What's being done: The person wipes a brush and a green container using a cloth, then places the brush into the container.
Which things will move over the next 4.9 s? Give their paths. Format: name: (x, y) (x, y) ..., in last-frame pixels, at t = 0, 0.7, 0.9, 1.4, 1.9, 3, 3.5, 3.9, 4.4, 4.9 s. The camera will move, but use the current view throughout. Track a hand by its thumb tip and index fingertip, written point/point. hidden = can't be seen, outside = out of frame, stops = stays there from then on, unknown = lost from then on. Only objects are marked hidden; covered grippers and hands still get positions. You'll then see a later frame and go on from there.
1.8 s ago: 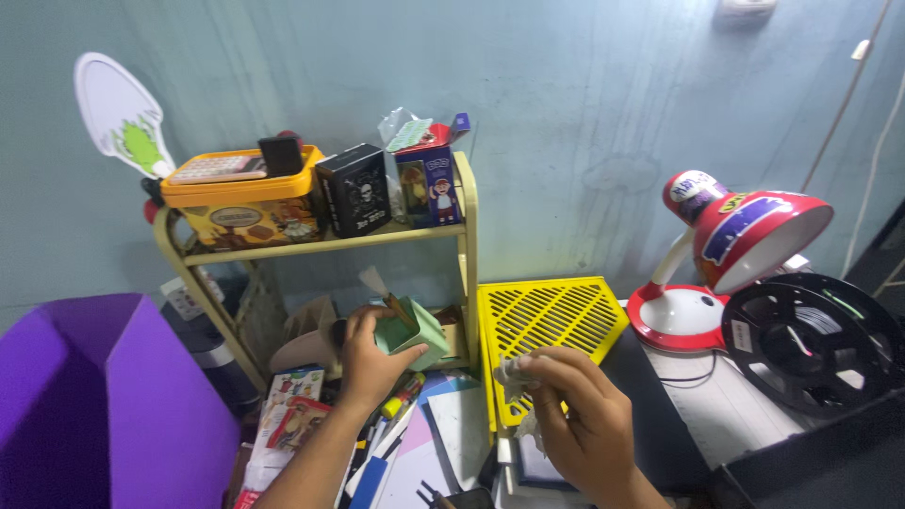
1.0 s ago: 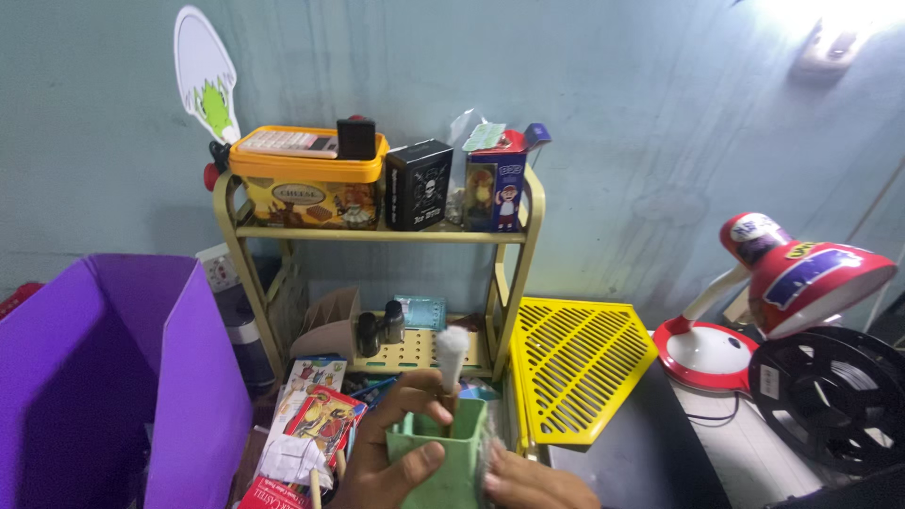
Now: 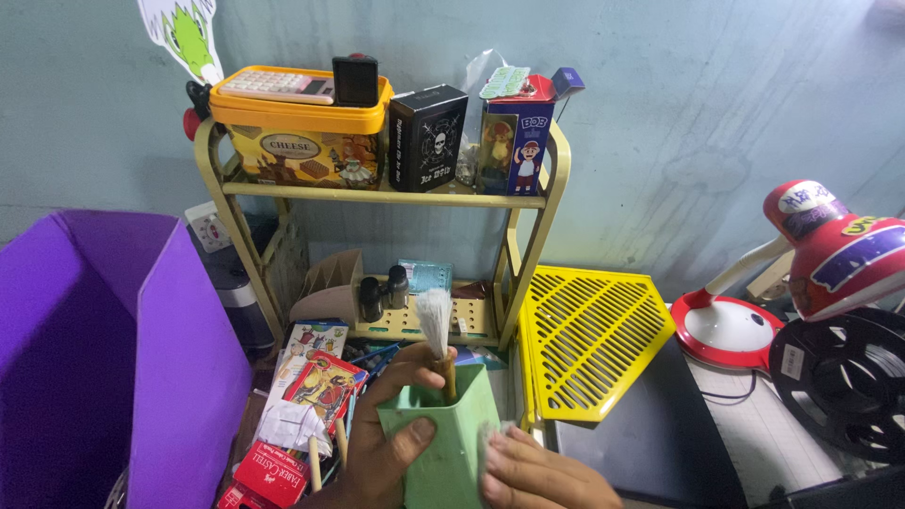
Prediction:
green plastic container: (450, 444) (458, 448) (455, 454) (459, 445) (467, 441) (461, 428) (473, 461) (460, 456) (439, 432) (458, 444)
white-bristled wooden brush: (444, 362) (448, 366) (464, 374) (435, 373) (429, 375) (422, 359) (468, 377) (458, 367) (431, 339) (455, 363)
crumpled gray-white cloth: (492, 445) (488, 489) (478, 461) (497, 465) (572, 444) (662, 411) (518, 433) (497, 429) (483, 413) (500, 417)
left hand: (426, 425)/(437, 383) (428, 431)/(441, 384) (437, 440)/(458, 396) (425, 438)/(432, 396) (431, 435)/(431, 400) (425, 425)/(427, 390) (459, 431)/(466, 403) (446, 428)/(456, 393) (420, 389)/(434, 372) (449, 410)/(454, 392)
right hand: (503, 501)/(492, 480) outside/(496, 492) (490, 492)/(483, 473) (511, 492)/(505, 469) (621, 453)/(610, 413) (661, 399)/(674, 371) (529, 469)/(507, 416) (530, 494)/(507, 407) (504, 459)/(486, 413) (512, 447)/(512, 432)

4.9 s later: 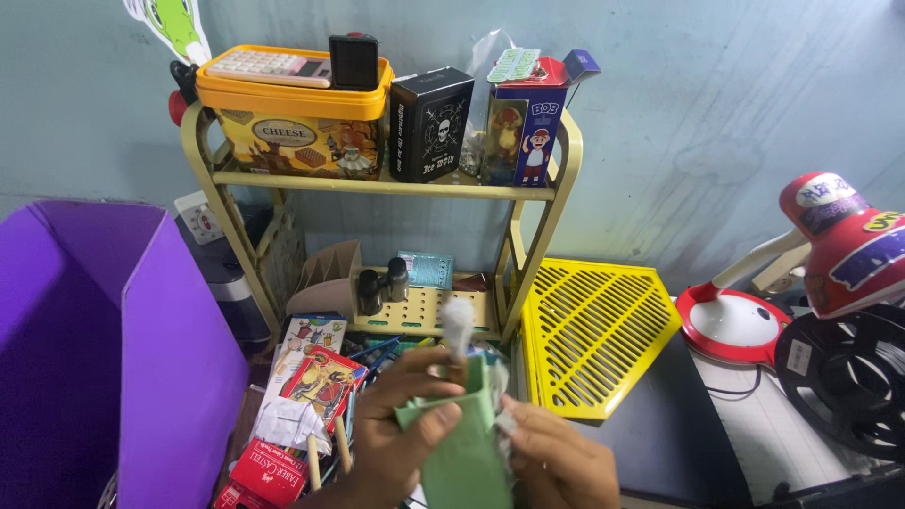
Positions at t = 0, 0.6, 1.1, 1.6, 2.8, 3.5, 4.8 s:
green plastic container: (460, 447) (467, 408) (472, 404) (463, 403) (456, 440) (474, 440) (467, 435)
white-bristled wooden brush: (457, 362) (422, 331) (477, 308) (449, 325) (391, 483) (423, 454) (417, 426)
crumpled gray-white cloth: (502, 417) (517, 419) (530, 417) (511, 454) (526, 457) (536, 465) (520, 436)
left hand: (450, 412)/(455, 392) (455, 421)/(407, 324) (440, 415)/(455, 324) (438, 431)/(448, 328) (446, 486)/(423, 383) (483, 452)/(457, 402) (466, 451)/(453, 367)
right hand: (515, 449)/(515, 434) (486, 469)/(515, 387) (509, 454)/(524, 376) (531, 492)/(530, 465) (529, 466)/(526, 446) (518, 480)/(533, 473) (515, 450)/(522, 433)

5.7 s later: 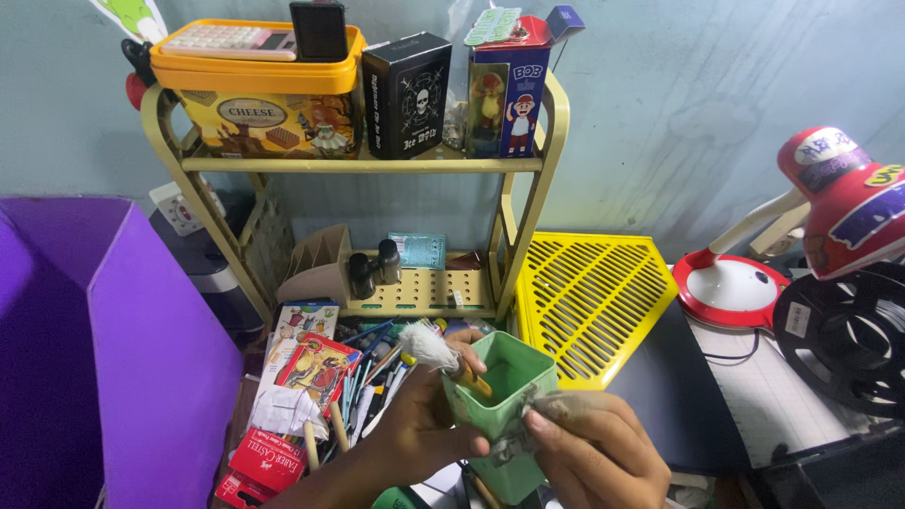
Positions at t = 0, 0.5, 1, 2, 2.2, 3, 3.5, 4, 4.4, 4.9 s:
green plastic container: (502, 407) (480, 414) (458, 392) (452, 400) (451, 407) (476, 426) (441, 413) (445, 384) (479, 420) (484, 388)
white-bristled wooden brush: (457, 368) (449, 383) (402, 364) (389, 385) (377, 392) (419, 409) (349, 355) (394, 360) (437, 379) (447, 391)
crumpled gray-white cloth: (525, 427) (524, 428) (497, 437) (511, 413) (513, 417) (541, 408) (504, 401) (502, 401) (541, 404) (542, 404)
left hand: (486, 453)/(481, 365) (490, 465)/(469, 386) (442, 418)/(424, 360) (428, 433)/(413, 375) (425, 438)/(410, 378) (468, 459)/(449, 396) (367, 398)/(385, 359) (450, 394)/(416, 354) (454, 421)/(463, 347) (478, 417)/(474, 366)
right hand: (533, 437)/(537, 412) (524, 444)/(527, 421) (497, 451)/(499, 440) (504, 432)/(515, 420) (515, 438)/(523, 418) (548, 414)/(550, 401) (518, 426)/(511, 413) (503, 440)/(495, 428) (535, 427)/(544, 416) (506, 448)/(511, 432)

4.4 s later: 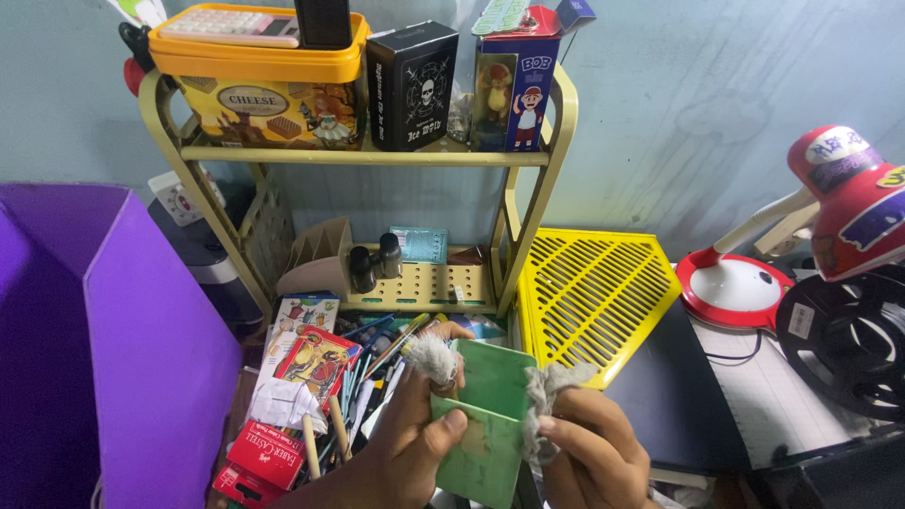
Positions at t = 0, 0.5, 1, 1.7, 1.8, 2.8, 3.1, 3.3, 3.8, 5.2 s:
green plastic container: (484, 417) (489, 385) (490, 370) (465, 359) (490, 369) (468, 367) (449, 355) (458, 360) (451, 353) (506, 419)
white-bristled wooden brush: (441, 375) (452, 387) (445, 360) (404, 351) (437, 368) (416, 349) (392, 344) (406, 355) (386, 341) (434, 427)
crumpled gray-white cloth: (546, 403) (546, 403) (534, 408) (523, 413) (506, 423) (508, 408) (498, 408) (505, 409) (503, 411) (564, 438)
left hand: (457, 417)/(468, 343) (483, 414)/(479, 363) (451, 381)/(455, 337) (419, 369)/(427, 335) (448, 390)/(434, 338) (424, 368)/(436, 347) (403, 365)/(400, 318) (419, 372)/(412, 325) (401, 360)/(414, 333) (455, 432)/(477, 409)
right hand: (539, 426)/(549, 416) (509, 446)/(515, 431) (496, 460)/(484, 441) (489, 452)/(479, 434) (489, 455)/(482, 434) (504, 440)/(486, 411) (503, 451)/(483, 412) (506, 439)/(490, 411) (512, 427)/(491, 412) (558, 438)/(574, 424)

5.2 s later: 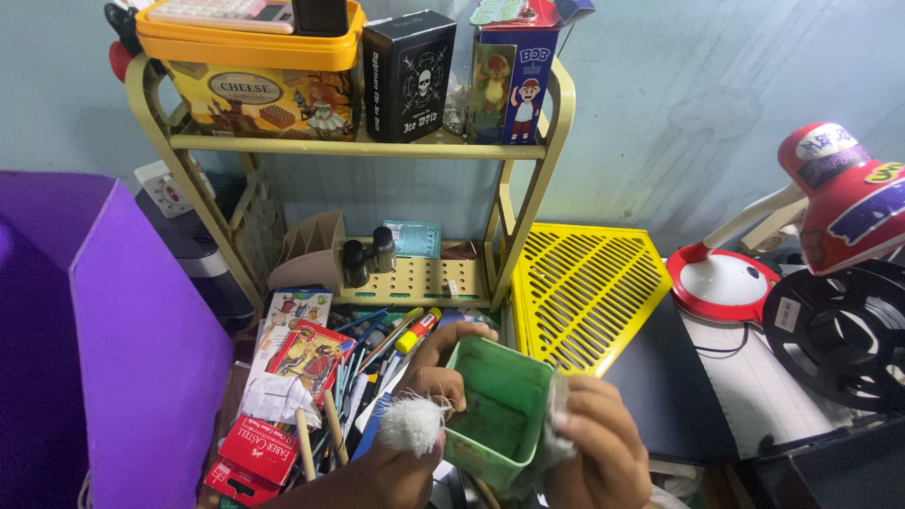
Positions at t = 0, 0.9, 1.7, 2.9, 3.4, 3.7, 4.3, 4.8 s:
green plastic container: (498, 410) (505, 458) (502, 415) (524, 443) (536, 490) (548, 492) (507, 483) (534, 484)
white-bristled wooden brush: (426, 420) (490, 421) (483, 464) (533, 484) (546, 461) (552, 460) (490, 422) (516, 412)
crumpled gray-white cloth: (556, 428) (564, 397) (529, 391) (553, 433) (548, 428) (559, 426) (565, 452) (563, 438)
left hand: (447, 425)/(469, 401) (457, 426)/(487, 410) (461, 451)/(474, 410) (506, 486)/(496, 449) (513, 474)/(533, 452) (510, 469)/(540, 432) (458, 428)/(505, 426) (483, 423)/(524, 447)
right hand: (550, 429)/(565, 414) (565, 484)/(531, 440) (516, 491)/(527, 461) (526, 454)/(534, 410) (528, 462)/(534, 396) (572, 426)/(561, 387) (557, 476)/(544, 430) (580, 433)/(569, 401)

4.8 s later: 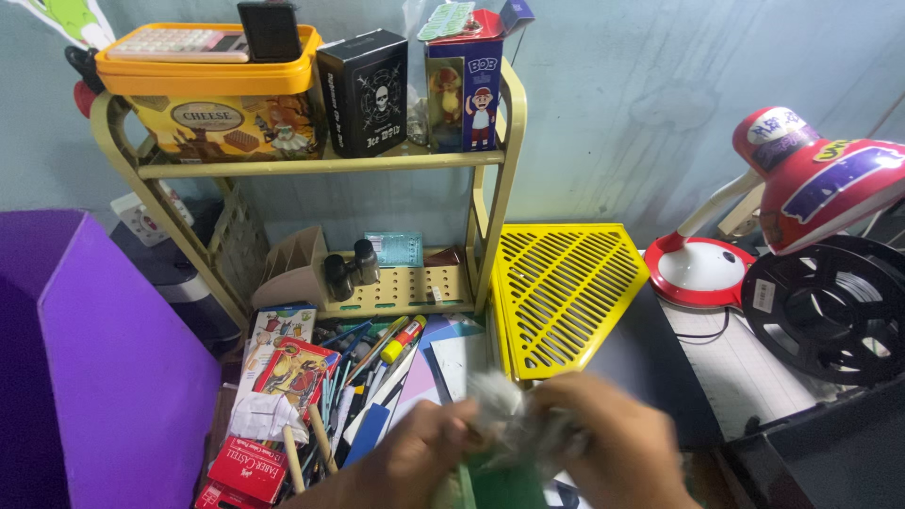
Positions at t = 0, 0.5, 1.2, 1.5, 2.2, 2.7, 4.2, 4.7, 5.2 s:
green plastic container: (509, 478) (420, 406) (431, 423) (457, 411) (456, 395) (459, 416) (496, 406) (500, 444) (502, 473)
white-bristled wooden brush: (489, 410) (352, 339) (405, 379) (435, 382) (459, 355) (466, 358) (425, 377) (443, 440) (468, 503)
crumpled gray-white cloth: (540, 433) (475, 363) (504, 388) (506, 432) (492, 393) (519, 389) (560, 419) (565, 446) (617, 427)
left hand: (454, 423)/(502, 443) (331, 350)/(383, 353) (400, 404)/(420, 376) (402, 430)/(434, 370) (439, 484)/(433, 352) (441, 506)/(437, 360) (509, 499)/(471, 358) (470, 440)/(479, 375) (507, 481)/(502, 466)
right hand: (558, 427)/(543, 395) (459, 488)/(457, 419) (495, 446)/(480, 395) (489, 465)/(484, 399) (474, 455)/(465, 444) (511, 447)/(498, 411) (554, 451)/(586, 412) (541, 395)/(501, 368) (643, 363)/(608, 368)

